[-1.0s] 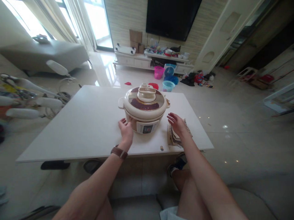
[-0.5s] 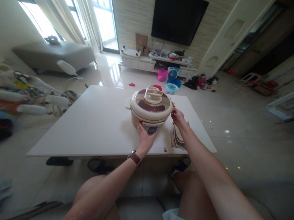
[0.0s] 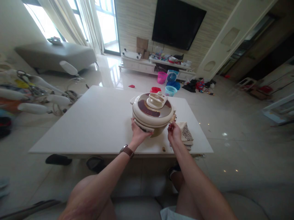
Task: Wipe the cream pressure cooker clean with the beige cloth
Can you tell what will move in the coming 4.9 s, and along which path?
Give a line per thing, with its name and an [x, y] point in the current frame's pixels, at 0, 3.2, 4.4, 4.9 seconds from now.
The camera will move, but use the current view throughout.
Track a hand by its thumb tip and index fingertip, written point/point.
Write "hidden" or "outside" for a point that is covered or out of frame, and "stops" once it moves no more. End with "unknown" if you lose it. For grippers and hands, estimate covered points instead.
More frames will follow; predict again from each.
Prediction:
beige patterned cloth: [186, 136] [184, 148] [154, 105] [156, 105]
left hand: [153, 133]/[132, 117] [159, 136]/[167, 142] [149, 120]/[152, 111] [148, 118]/[150, 110]

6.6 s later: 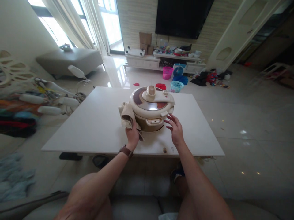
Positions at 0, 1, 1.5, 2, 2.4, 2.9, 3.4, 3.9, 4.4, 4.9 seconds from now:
beige patterned cloth: [130, 119] hidden hidden [154, 137] [131, 130] [149, 115] [127, 108] [131, 106] [145, 107] [127, 110]
right hand: [169, 120]/[169, 114] [169, 122]/[167, 115] [169, 122]/[167, 115] [169, 122]/[168, 115] [178, 119]/[176, 119] [174, 120]/[171, 121] stops

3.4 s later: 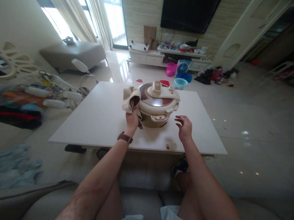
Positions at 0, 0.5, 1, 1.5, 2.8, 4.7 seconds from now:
beige patterned cloth: [132, 103] [137, 101] [150, 103] [132, 106] hidden [171, 122]
left hand: [137, 107]/[134, 104] [147, 111]/[144, 108] [155, 114]/[155, 106] [133, 106]/[130, 103] [151, 121]/[157, 122] [140, 114]/[135, 107]

